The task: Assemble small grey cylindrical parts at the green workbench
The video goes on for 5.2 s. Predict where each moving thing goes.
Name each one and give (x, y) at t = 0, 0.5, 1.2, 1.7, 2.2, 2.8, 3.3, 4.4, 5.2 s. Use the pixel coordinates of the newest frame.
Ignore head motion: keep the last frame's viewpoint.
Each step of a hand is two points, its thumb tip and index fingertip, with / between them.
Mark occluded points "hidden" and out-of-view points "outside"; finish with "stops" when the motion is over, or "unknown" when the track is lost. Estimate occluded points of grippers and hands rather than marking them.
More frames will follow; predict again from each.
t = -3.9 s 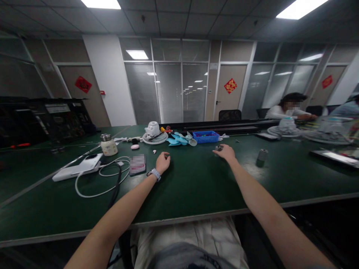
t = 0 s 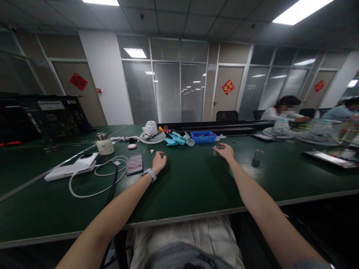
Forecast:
small grey metal cylinder: (216, 149) (189, 152) (179, 157) (198, 146) (205, 148) (214, 151) (214, 151) (184, 155) (179, 157)
tiny dark screw: hidden hidden hidden hidden (171, 160) (195, 144) (213, 143) hidden hidden
left hand: (165, 155)/(163, 153) (168, 155)/(167, 153) (177, 150)/(176, 150) (172, 159)/(171, 158) (166, 155)/(166, 155) (164, 155)/(164, 154) (165, 156)/(165, 154) (177, 156)/(175, 152) (174, 152)/(174, 152)
right hand: (214, 148)/(219, 145) (188, 156)/(191, 151) (176, 161)/(179, 157) (195, 151)/(198, 147) (200, 151)/(206, 142) (199, 148)/(193, 146) (216, 145)/(212, 141) (182, 158)/(184, 153) (175, 163)/(177, 156)

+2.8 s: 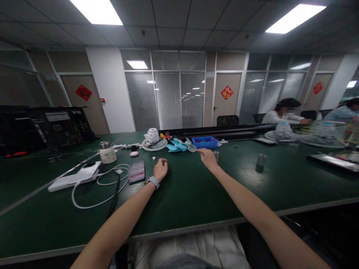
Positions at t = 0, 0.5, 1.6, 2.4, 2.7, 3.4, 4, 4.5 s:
small grey metal cylinder: (217, 156) (217, 156) (186, 162) (180, 164) (191, 157) (219, 157) stops
tiny dark screw: (196, 150) (215, 149) hidden hidden hidden (175, 167) (191, 154) hidden
left hand: (166, 162)/(166, 161) (167, 163)/(167, 161) (178, 163)/(177, 158) (176, 159)/(175, 159) (176, 167)/(176, 167) (166, 162)/(168, 159) stops
right hand: (200, 154)/(195, 152) (218, 150)/(214, 147) (184, 165)/(186, 159) (177, 170)/(179, 163) (188, 161)/(190, 156) (196, 158)/(197, 148) (198, 157)/(191, 156) (221, 151)/(216, 147)

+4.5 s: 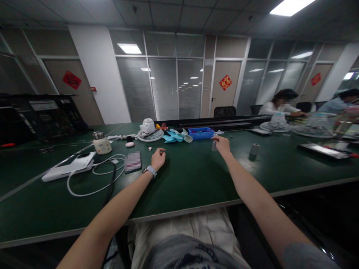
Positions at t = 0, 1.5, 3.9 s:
small grey metal cylinder: (214, 146) (176, 155) (215, 145)
left hand: (164, 153)/(164, 151) (176, 150)/(174, 148) (169, 152)/(169, 152)
right hand: (216, 141)/(212, 137) (173, 159)/(174, 153) (212, 147)/(217, 145)

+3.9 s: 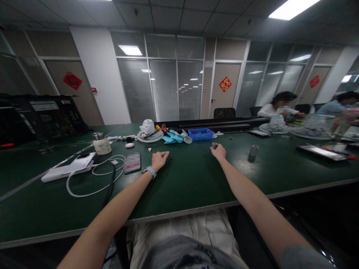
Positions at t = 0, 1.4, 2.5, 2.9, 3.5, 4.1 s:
small grey metal cylinder: (214, 146) (213, 148) (185, 150) (177, 155) (179, 152) (212, 146)
left hand: (168, 153)/(169, 153) (162, 155)/(167, 156) (165, 153)/(170, 151) (176, 150)/(176, 150) (172, 158)/(171, 157) (161, 154)/(166, 152)
right hand: (211, 148)/(216, 146) (216, 141)/(213, 138) (184, 153)/(185, 148) (173, 159)/(173, 154) (177, 156)/(178, 150) (209, 147)/(215, 142)

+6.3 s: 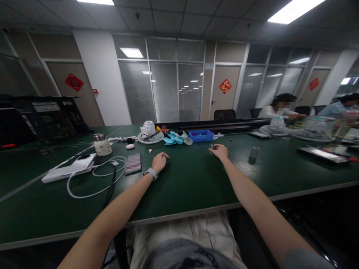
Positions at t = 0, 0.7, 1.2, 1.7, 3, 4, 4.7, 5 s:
small grey metal cylinder: (212, 149) (179, 156) (181, 154) (216, 148) (215, 149) (177, 158) (179, 154) (178, 155)
left hand: (163, 157)/(168, 158) (178, 152)/(177, 152) unknown
right hand: (210, 149)/(214, 146) (175, 159)/(177, 153) (179, 157)/(181, 150) (212, 149)/(218, 145) (216, 144)/(213, 141) (176, 158)/(176, 153) stops

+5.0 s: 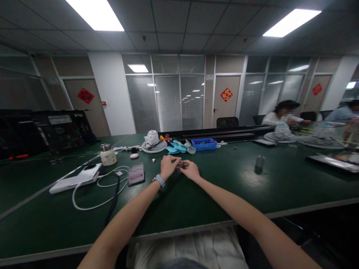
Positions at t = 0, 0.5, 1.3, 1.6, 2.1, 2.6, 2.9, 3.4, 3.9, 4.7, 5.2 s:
small grey metal cylinder: (181, 165) (205, 151) (219, 158) (219, 158) (219, 158) (219, 158) (219, 158) (181, 166) (182, 166) (209, 155) (216, 158)
left hand: (178, 158)/(178, 158) (176, 169)/(176, 169) (168, 164)/(168, 163) (169, 164)/(168, 163) (169, 165)/(168, 163) (170, 165)/(168, 163) (170, 165)/(169, 163) (181, 162)/(180, 160) (180, 162)/(181, 161) (176, 168)/(175, 168) (166, 160)/(166, 162)
right hand: (178, 168)/(180, 163) (201, 155)/(204, 151) (175, 173)/(171, 171) (204, 154)/(199, 152) (220, 152)/(217, 149) (218, 154)/(218, 150) (217, 158)/(220, 155) (179, 168)/(180, 163) (178, 169)/(180, 163) (205, 156)/(209, 153) (185, 164)/(185, 156)

